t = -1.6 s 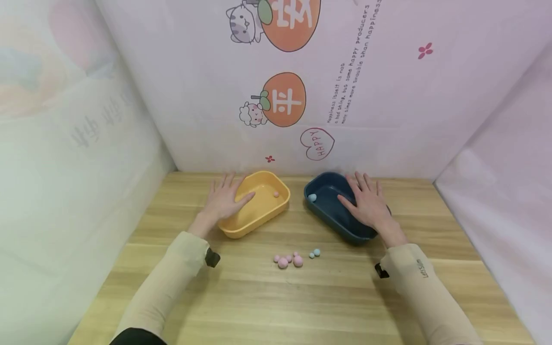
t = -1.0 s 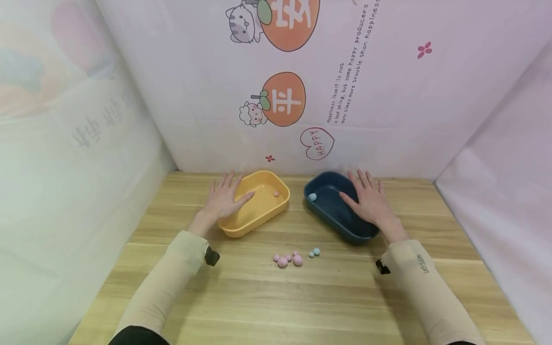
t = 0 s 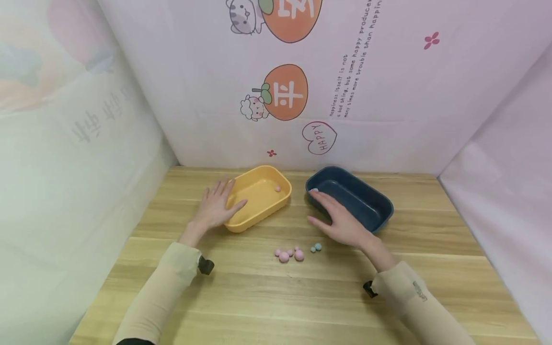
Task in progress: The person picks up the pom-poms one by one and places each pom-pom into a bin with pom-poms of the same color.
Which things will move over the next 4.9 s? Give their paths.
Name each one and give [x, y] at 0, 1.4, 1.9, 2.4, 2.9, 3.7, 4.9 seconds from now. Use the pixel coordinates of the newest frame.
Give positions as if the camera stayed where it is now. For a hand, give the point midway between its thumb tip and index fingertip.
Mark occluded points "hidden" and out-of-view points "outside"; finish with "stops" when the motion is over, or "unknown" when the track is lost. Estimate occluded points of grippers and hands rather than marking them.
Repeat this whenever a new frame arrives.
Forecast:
large pink pom-pom: [284, 257] [283, 253] [283, 253] [287, 248] [290, 237] [287, 219] [273, 193]
right hand: [315, 206] [287, 253] [287, 252] [291, 250] [294, 240] [292, 221] [279, 193]

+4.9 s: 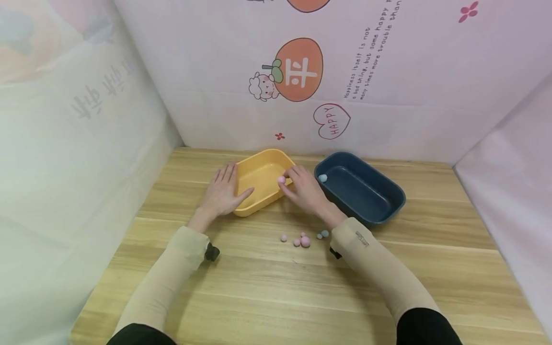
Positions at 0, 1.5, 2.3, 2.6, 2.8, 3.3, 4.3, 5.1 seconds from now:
large pink pom-pom: [281, 180] [267, 193] stops
large pink pom-pom: [305, 241] [305, 241] [305, 241] [305, 241] [305, 241] [305, 241] [306, 235] [302, 225]
right hand: [287, 181] [294, 188] [309, 231] [312, 241] [311, 243] [310, 243] [309, 238] [307, 227]

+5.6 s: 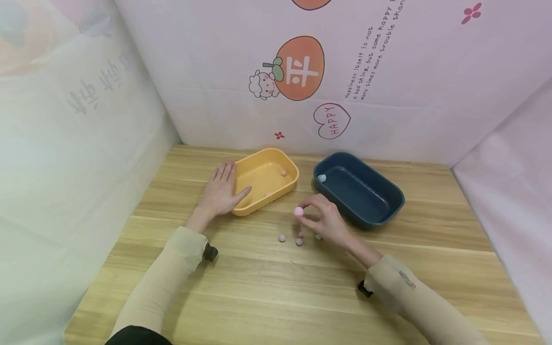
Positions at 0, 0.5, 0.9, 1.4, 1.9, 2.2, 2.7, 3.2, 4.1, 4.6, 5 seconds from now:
large pink pom-pom: [298, 212] [299, 198] [295, 184] [289, 173] [280, 172] [277, 187] hidden hidden hidden hidden hidden
right hand: [304, 214] [304, 199] [300, 185] [294, 174] [284, 171] [283, 172] [292, 176] [301, 194] [309, 220] [304, 237] [303, 243]

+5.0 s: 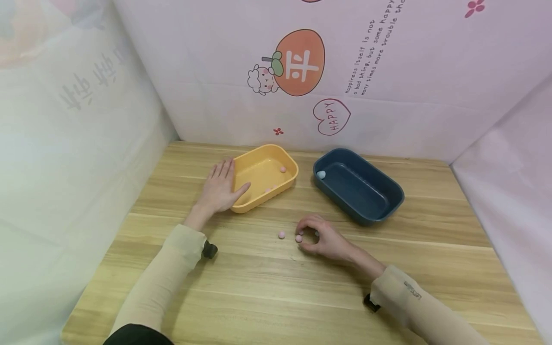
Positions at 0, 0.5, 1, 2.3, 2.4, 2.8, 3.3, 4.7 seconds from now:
small pink pom-pom: [298, 239] [299, 238] [302, 232] [302, 211] [302, 208] [302, 195] [300, 186] [284, 169]
right hand: [302, 240] [302, 239] [305, 232] [306, 211] [306, 208] [307, 196] [305, 187] [289, 169]

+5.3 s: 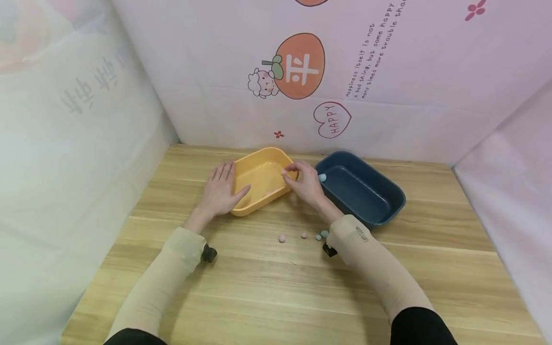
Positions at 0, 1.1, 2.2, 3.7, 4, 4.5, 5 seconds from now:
small pink pom-pom: [282, 239] [282, 239] [282, 239] [283, 234] [283, 233] [283, 222] [284, 205]
right hand: [290, 172] [301, 200] [285, 238] [286, 235] [287, 234] [287, 223] [287, 205]

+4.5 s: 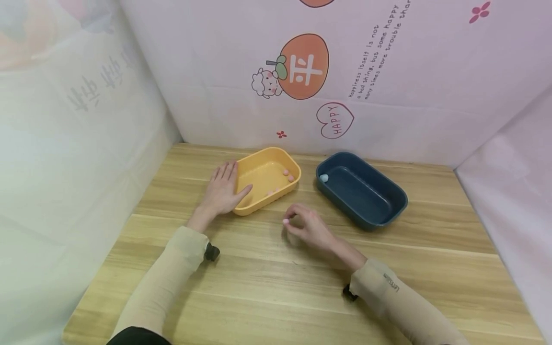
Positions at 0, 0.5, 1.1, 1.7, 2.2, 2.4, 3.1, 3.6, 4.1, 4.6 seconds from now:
small pink pom-pom: [285, 221] [286, 205] [281, 183] [279, 174] [278, 170] [277, 169] [276, 164] stops
right hand: [289, 222] [289, 205] [286, 183] [284, 174] [279, 169] [281, 168] [302, 185] [309, 208] [313, 223] [309, 230]

